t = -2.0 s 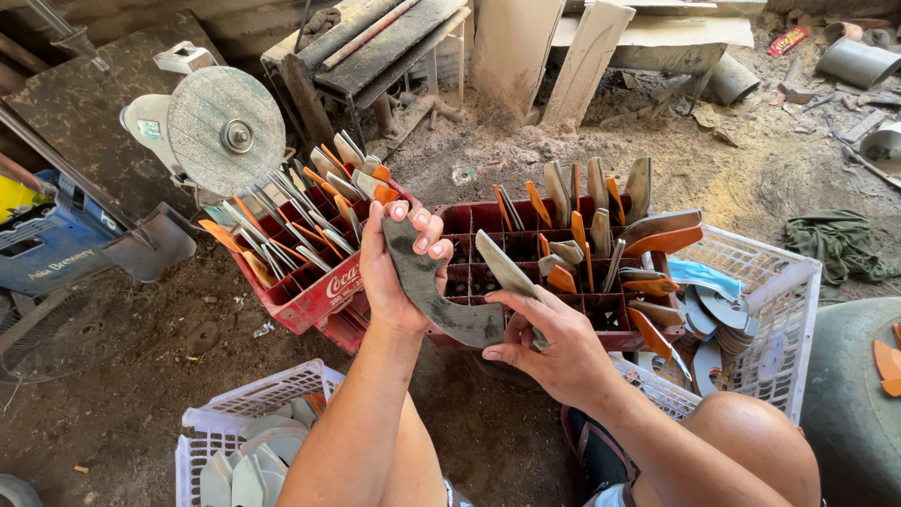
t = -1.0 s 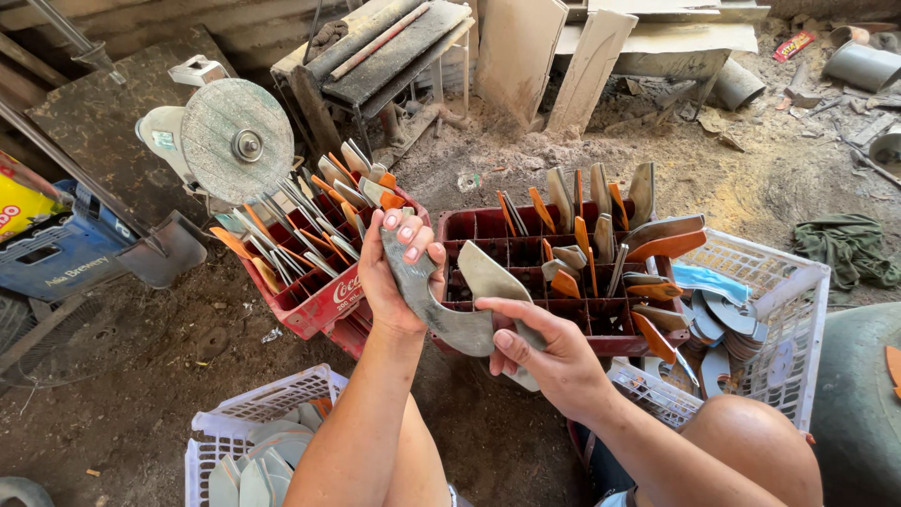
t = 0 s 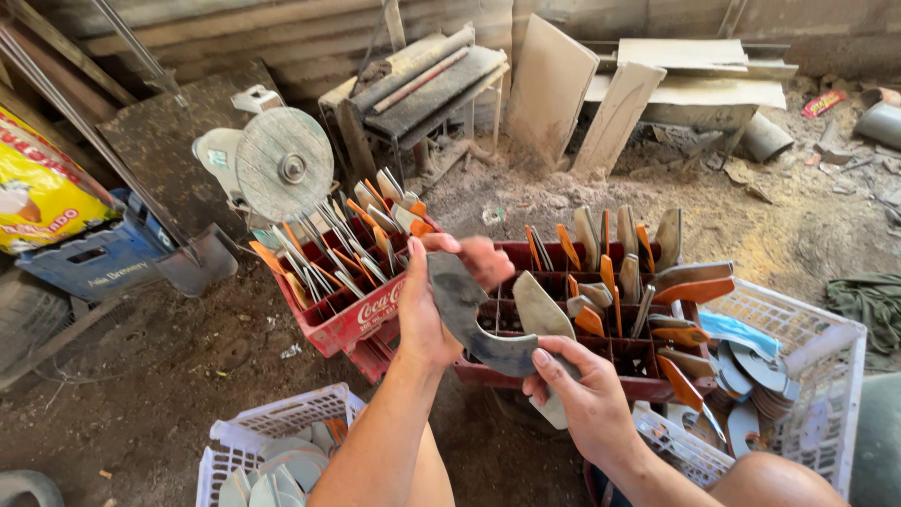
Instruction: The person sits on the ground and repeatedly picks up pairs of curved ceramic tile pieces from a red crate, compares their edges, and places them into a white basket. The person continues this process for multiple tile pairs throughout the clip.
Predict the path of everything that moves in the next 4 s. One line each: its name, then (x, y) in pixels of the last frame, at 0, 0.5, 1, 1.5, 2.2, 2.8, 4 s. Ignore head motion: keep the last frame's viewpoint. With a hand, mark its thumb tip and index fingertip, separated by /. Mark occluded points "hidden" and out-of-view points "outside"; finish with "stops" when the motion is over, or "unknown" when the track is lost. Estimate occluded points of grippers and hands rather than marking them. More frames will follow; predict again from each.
dark gray curved tile piece: (469, 324) (470, 327) (469, 328) (465, 322) (475, 325) (460, 319) (510, 326)
light gray curved tile piece: (543, 321) (544, 315) (544, 319) (529, 330) (527, 408) (545, 317) (527, 320)
left hand: (408, 244)/(451, 250) (413, 253)/(476, 277) (414, 263)/(454, 265) (421, 245)/(449, 242) (444, 249)/(470, 247) (434, 248)/(457, 249) (495, 274)/(533, 259)
right hand: (539, 357)/(525, 352) (537, 358)/(524, 350) (538, 359)/(523, 351) (530, 363)/(513, 353) (509, 368)/(513, 383) (554, 341)/(549, 299) (520, 362)/(539, 311)

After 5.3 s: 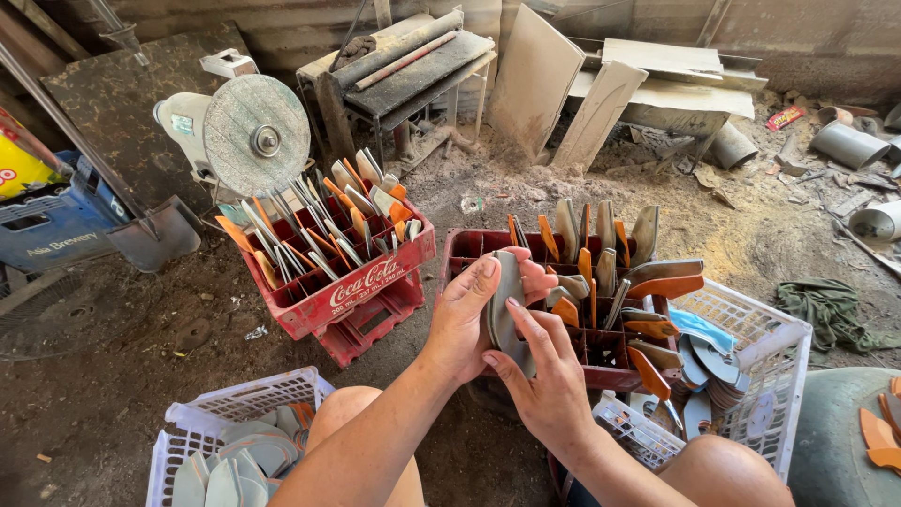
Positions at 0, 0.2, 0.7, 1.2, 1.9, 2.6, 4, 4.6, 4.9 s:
dark gray curved tile piece: (491, 318) (478, 311) (453, 312) (445, 314) (474, 315) (490, 332) (485, 346) (477, 366) (469, 339)
light gray curved tile piece: (507, 313) (490, 304) (463, 306) (454, 310) (485, 312) (500, 329) (490, 346) (482, 366) (475, 335)
left hand: (483, 262)/(523, 251) (470, 249)/(508, 248) (441, 238)/(476, 240) (437, 238)/(472, 241) (470, 246)/(508, 255) (511, 290)/(529, 294) (480, 265)/(492, 296) (472, 255)/(469, 303) (427, 251)/(460, 264)
right hand: (487, 356)/(512, 299) (497, 353)/(510, 301) (481, 382)/(492, 323) (471, 388)/(485, 332) (475, 369)/(495, 342) (481, 379)/(511, 358) (503, 339)/(492, 376) (493, 342)/(487, 375) (489, 338)/(488, 350)

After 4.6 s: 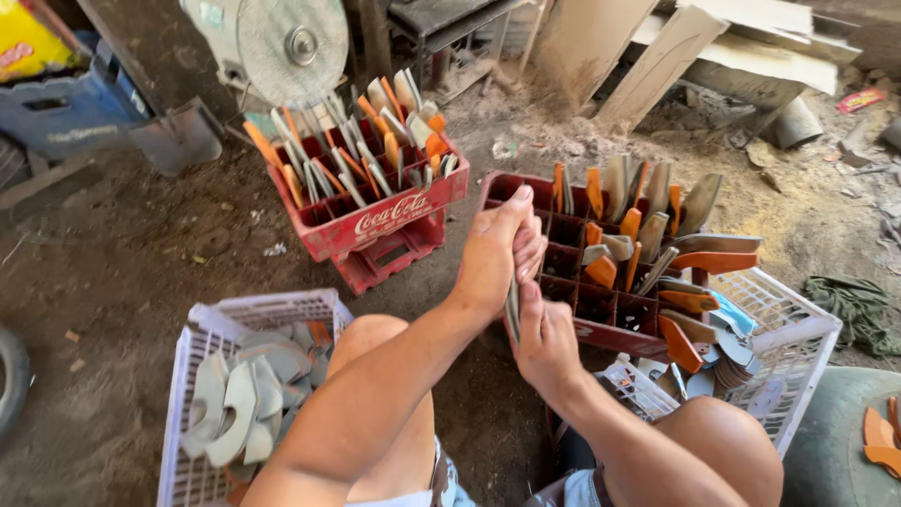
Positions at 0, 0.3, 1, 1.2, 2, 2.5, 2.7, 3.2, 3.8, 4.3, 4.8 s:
dark gray curved tile piece: (511, 307) (505, 278) (230, 427) (218, 425) (232, 371) (215, 376) (216, 377) hidden hidden hidden hidden
light gray curved tile piece: (515, 307) (512, 276) (237, 424) (225, 421) (239, 369) (223, 376) (224, 376) hidden hidden hidden hidden
orange curved tile piece: (558, 189) (558, 189) (558, 189) (558, 189) (558, 189) (558, 189) (558, 189) (558, 189) (558, 189) (556, 171) (573, 136)
stained gray curved tile piece: (565, 190) (565, 190) (565, 190) (565, 190) (565, 190) (565, 190) (565, 190) (565, 190) (565, 190) (566, 174) (584, 143)
pale gray curved tile piece: (569, 192) (569, 192) (569, 192) (569, 192) (569, 192) (569, 192) (569, 192) (569, 192) (569, 192) (572, 176) (589, 145)
left hand: (522, 189)/(511, 242) (474, 180)/(507, 198) (229, 338)/(226, 351) (217, 365)/(200, 384) (251, 387)/(228, 386) (241, 387)/(214, 373) (242, 368)/(201, 362) (550, 213)/(539, 181) (554, 185)/(525, 152) (560, 163)/(548, 159) (563, 121)/(560, 122)
right hand: (529, 285)/(515, 318) (525, 280)/(519, 293) (502, 310)/(513, 281) (504, 312)/(514, 286) (608, 290)/(621, 268) (675, 255)/(693, 239) (644, 252)/(660, 244) (592, 250)/(603, 235) (604, 248)/(611, 236) (616, 232)/(619, 224) (623, 223)/(633, 207)

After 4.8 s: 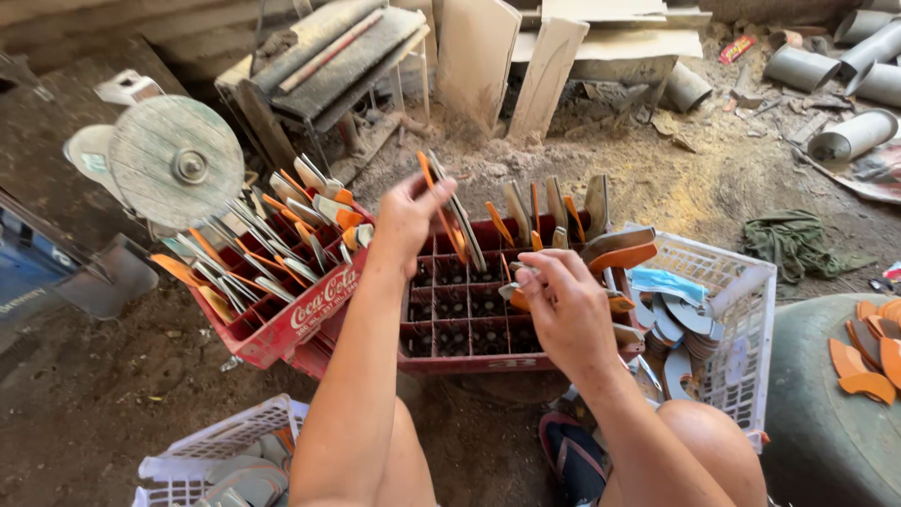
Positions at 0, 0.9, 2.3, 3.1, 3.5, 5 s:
orange curved tile piece: (442, 208) (390, 315) (376, 341) (375, 347) (375, 353) (356, 341)
stained gray curved tile piece: (455, 211) (406, 302) (391, 326) (394, 331) (389, 333) (364, 336)
pale gray curved tile piece: (462, 211) (449, 292) (454, 308) (450, 310) (444, 314) (436, 316)
left hand: (446, 183)/(449, 182) (392, 261)/(418, 248) (370, 265)/(417, 254) (376, 269)/(423, 258) (373, 271)/(420, 260) (341, 265)/(369, 239)
right hand: (518, 274)/(524, 254) (430, 353)/(434, 300) (430, 378)/(441, 328) (429, 384)/(440, 336) (429, 383)/(439, 336) (428, 394)/(432, 337)

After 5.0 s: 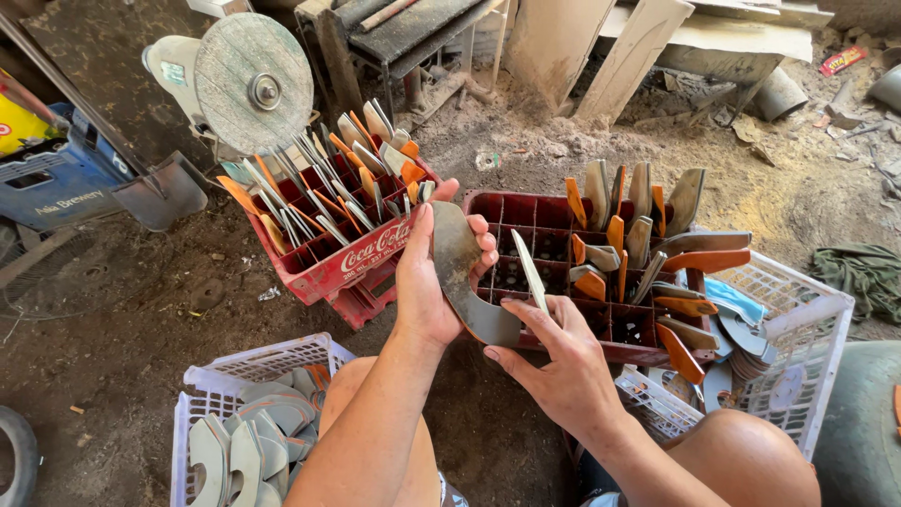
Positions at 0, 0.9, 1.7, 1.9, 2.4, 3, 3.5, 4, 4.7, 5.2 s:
pale gray curved tile piece: (531, 275) (523, 276) (520, 277) (521, 279) (527, 283) (524, 280) (517, 278) stops
left hand: (423, 211)/(453, 189) (423, 209)/(458, 198) (420, 215)/(462, 211) (422, 216)/(463, 213) (418, 227)/(464, 213) (414, 219)/(451, 219) (415, 215)/(448, 214) (417, 215)/(448, 212) (413, 213)/(442, 209) (409, 214)/(437, 211)

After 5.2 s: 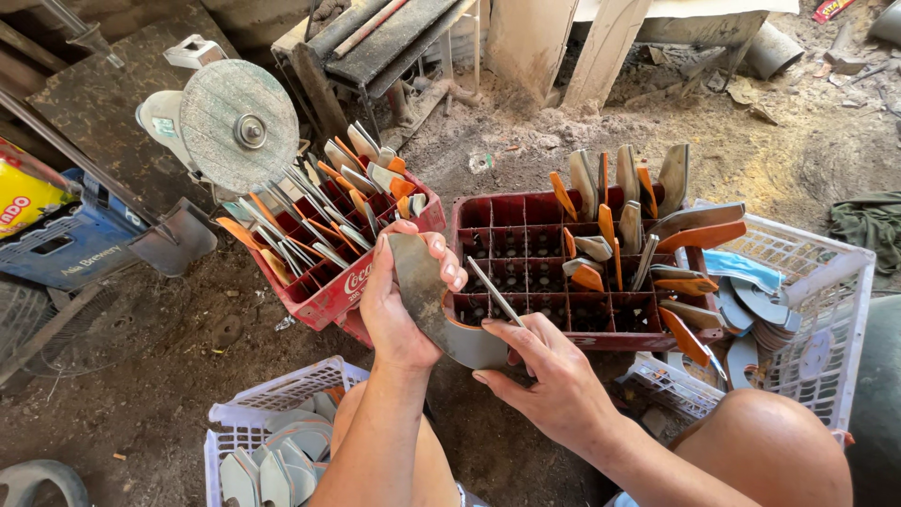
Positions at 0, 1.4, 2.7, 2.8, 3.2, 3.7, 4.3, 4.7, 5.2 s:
orange curved tile piece: (422, 310) (445, 294) (457, 274) (458, 273) (458, 293) (554, 258) (498, 241) (500, 261) (819, 219)
stained gray curved tile piece: (431, 306) (459, 289) (473, 272) (475, 270) (468, 286) (498, 292) (481, 308) (477, 309) (412, 273)
pale gray curved tile piece: (494, 293) (512, 329) (529, 356) (530, 354) (531, 290) (494, 292) (487, 311) (483, 311) (418, 272)
left hand: (382, 240)/(408, 234) (383, 244)/(464, 213) (486, 267)/(488, 219) (479, 265)/(487, 214) (459, 254)/(490, 236) (471, 238)/(484, 205) (451, 236)/(494, 251) (441, 242)/(496, 239) (378, 224)/(425, 229)
right hand: (482, 378)/(484, 320) (517, 317)/(501, 333) (525, 318)/(512, 332) (528, 321)/(515, 330) (527, 322)/(512, 334) (555, 306)/(567, 265) (559, 300)/(523, 285) (517, 338)/(530, 269) (768, 259)/(792, 233)

